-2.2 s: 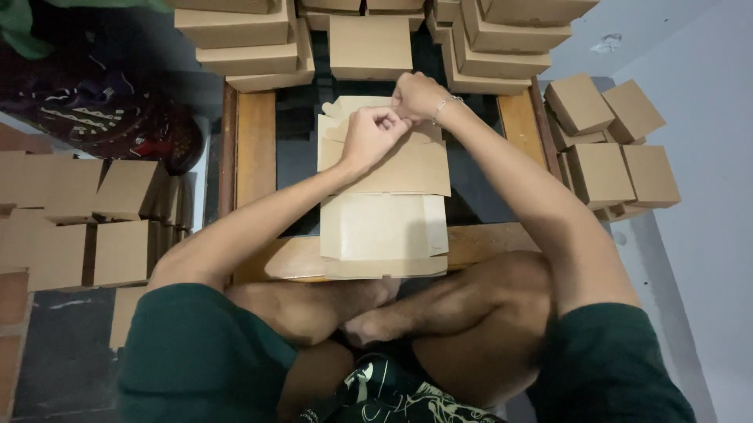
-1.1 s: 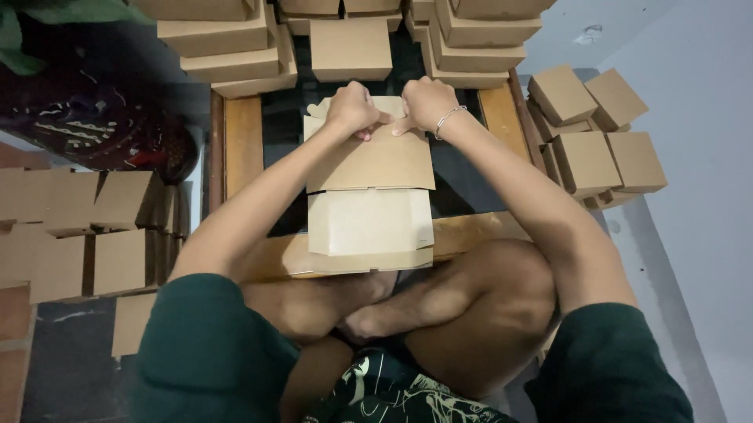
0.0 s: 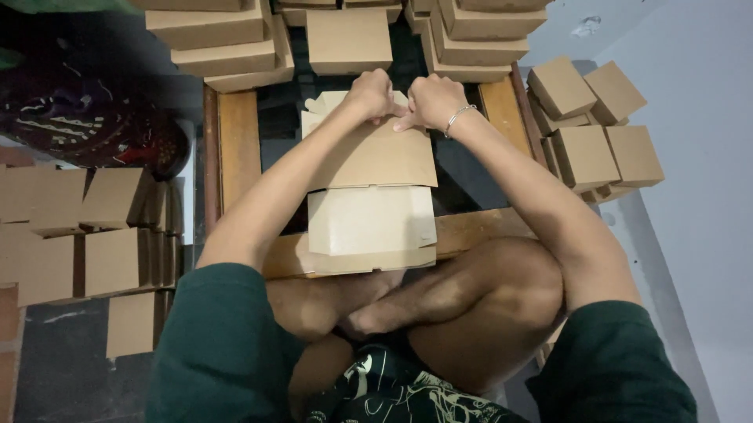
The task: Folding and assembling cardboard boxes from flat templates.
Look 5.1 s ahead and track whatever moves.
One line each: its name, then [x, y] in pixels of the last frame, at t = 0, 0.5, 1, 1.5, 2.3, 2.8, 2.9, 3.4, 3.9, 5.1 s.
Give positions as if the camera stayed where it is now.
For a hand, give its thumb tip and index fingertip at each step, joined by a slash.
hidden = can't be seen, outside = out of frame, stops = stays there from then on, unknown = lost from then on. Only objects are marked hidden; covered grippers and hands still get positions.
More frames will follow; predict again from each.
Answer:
flat cardboard box template: [375, 155] [373, 155] [377, 155] [386, 158] [395, 154] [395, 155] [395, 155] [391, 156] [393, 158] [404, 154]
left hand: [402, 118]/[385, 111] [378, 124]/[362, 114] [372, 127]/[353, 118] [367, 121]/[350, 116] [357, 115]/[352, 114] [360, 107]/[361, 113] [362, 107]/[362, 112] [387, 114]/[387, 111] [410, 110]/[412, 116] [402, 198]/[406, 123]
right hand: [400, 132]/[422, 118] [400, 136]/[424, 120] [407, 139]/[432, 124] [417, 140]/[439, 130] [427, 139]/[449, 128] [425, 138]/[448, 126] [425, 138]/[448, 126] [420, 136]/[441, 124] [420, 136]/[439, 123] [419, 129]/[443, 117]

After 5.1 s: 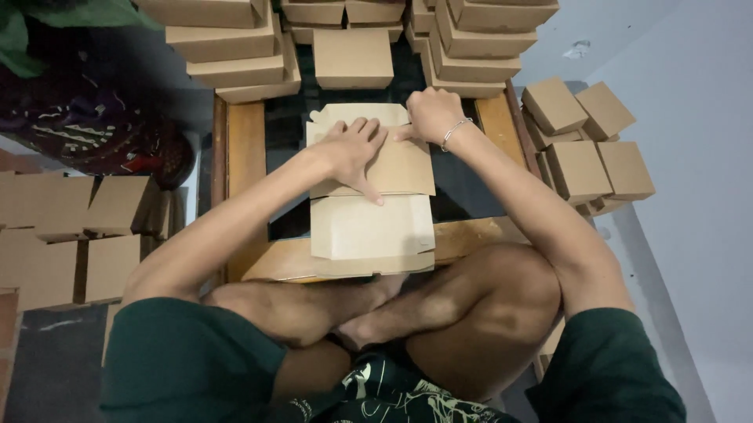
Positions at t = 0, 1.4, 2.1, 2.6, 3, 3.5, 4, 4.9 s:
flat cardboard box template: [382, 161] [374, 138] [384, 69] [363, 61] [358, 74] [384, 191] [377, 182] [369, 180]
left hand: [380, 204]/[383, 131] [368, 151]/[375, 150] [335, 46]/[343, 25] [328, 22]/outside [331, 11]/[344, 9] [318, 30]/[377, 79] [340, 122]/[360, 105] [336, 116]/[343, 98]
right hand: [397, 136]/[420, 124] [379, 105]/[395, 106] [390, 91]/[458, 16] [409, 85]/[444, 66] [404, 87]/[399, 85] [389, 138]/[386, 130] [380, 123]/[373, 91] [376, 146]/[375, 125]

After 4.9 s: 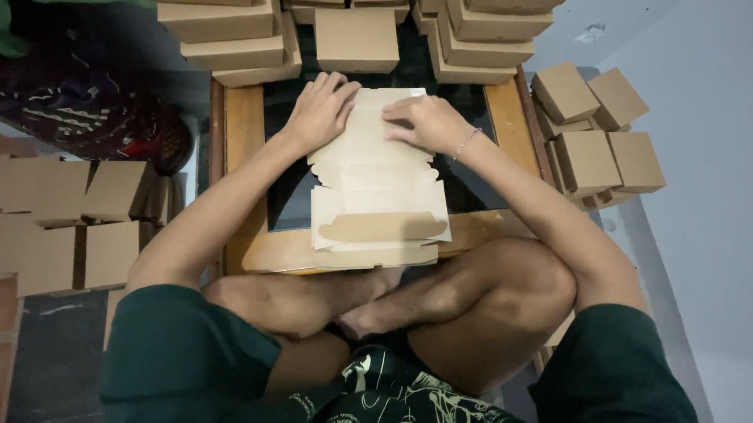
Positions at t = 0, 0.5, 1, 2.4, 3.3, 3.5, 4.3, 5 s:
left hand: [348, 104]/[355, 86] [348, 104]/[355, 89] [334, 104]/[351, 90] [364, 122]/[346, 118] [394, 140]/[383, 116] [409, 146]/[388, 123] [409, 158]/[409, 129] [407, 160]/[408, 131]
right hand: [388, 136]/[388, 114] [412, 109]/[414, 87] [422, 106]/[418, 88] [429, 114]/[427, 113] [424, 111]/[429, 112] [424, 109]/[431, 113] [414, 109]/[422, 113] [399, 111]/[407, 110]

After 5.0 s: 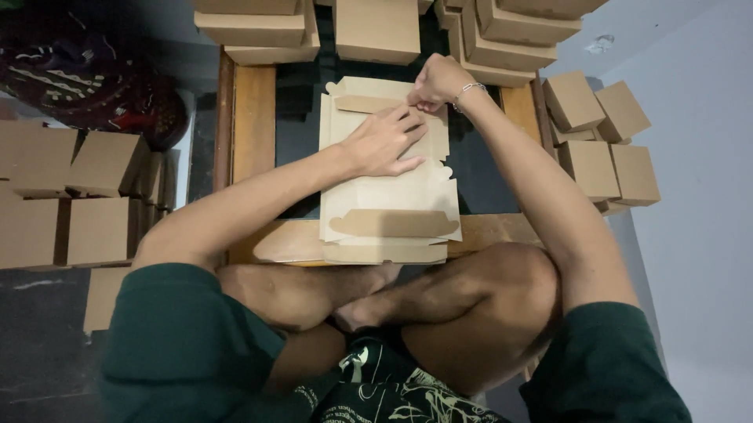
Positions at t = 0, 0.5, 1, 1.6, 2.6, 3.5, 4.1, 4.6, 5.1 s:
flat cardboard box template: [392, 174] [398, 176] [413, 180] [416, 180] [408, 181] stops
left hand: [420, 156]/[423, 127] [429, 159]/[433, 129] [449, 164]/[452, 134] [446, 127]/[433, 142] [402, 100]/[407, 101] [442, 132]/[450, 96] [423, 153]/[426, 103] [417, 146]/[414, 100] [392, 123]/[376, 113]
right hand: [412, 104]/[421, 104] [413, 106]/[421, 106] [411, 106]/[419, 107] [396, 100]/[404, 99] [443, 130]/[437, 124] [434, 175]/[449, 118] [433, 178]/[463, 144] stops

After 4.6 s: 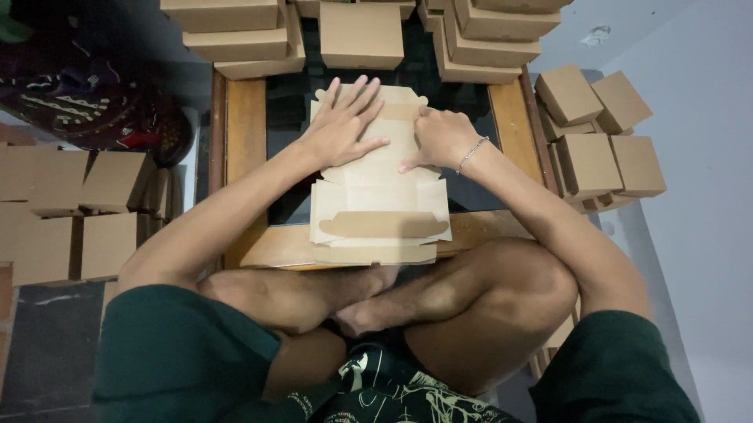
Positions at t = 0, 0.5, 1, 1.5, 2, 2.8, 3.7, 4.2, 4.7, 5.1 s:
flat cardboard box template: [379, 173] [379, 174] [379, 173] [377, 174] [363, 157] [405, 121] [425, 147] [425, 139] stops
left hand: [385, 141]/[379, 97] [359, 121]/[343, 112] [361, 122]/[347, 104] [342, 108]/[342, 107] [306, 89]/[309, 93] [324, 107]/[326, 116] [367, 174]/[353, 180] [372, 200]/[358, 182] [364, 188]/[363, 186] [368, 175]/[368, 176]
right hand: [405, 172]/[433, 137] [405, 173]/[435, 134] [402, 173]/[435, 139] [405, 158]/[441, 133] [407, 144]/[423, 139] [460, 93]/[459, 89] [394, 156]/[388, 143] [383, 168]/[374, 136] [383, 185]/[383, 171] [379, 185]/[385, 175]

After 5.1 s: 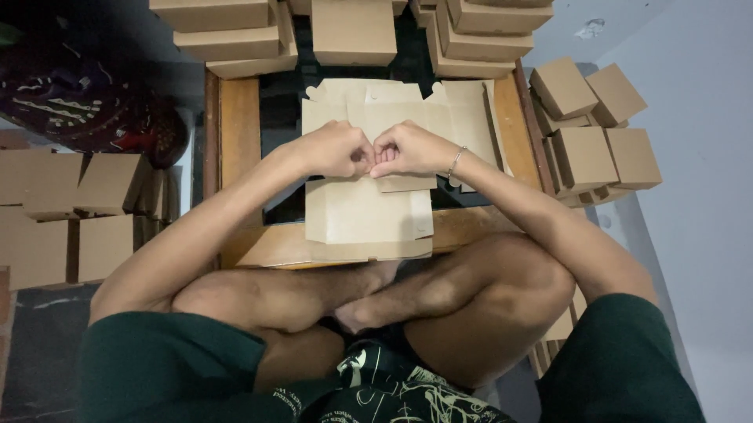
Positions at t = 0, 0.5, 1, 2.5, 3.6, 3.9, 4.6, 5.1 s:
flat cardboard box template: [428, 134] [434, 135] [437, 140] [438, 143] [428, 136] [425, 132] [397, 116] [395, 119]
left hand: [365, 169]/[365, 171] [367, 169]/[368, 163] [365, 169]/[363, 166] [368, 169]/[363, 166] [376, 151]/[348, 109] [375, 158]/[362, 132] [341, 137]/[336, 118] [370, 130]/[365, 101]
right hand: [377, 180]/[383, 168] [380, 179]/[386, 170] [380, 183]/[384, 171] [368, 188]/[390, 171] [421, 204]/[422, 166] [422, 203]/[424, 166] [398, 184]/[399, 144] [393, 186]/[392, 155]

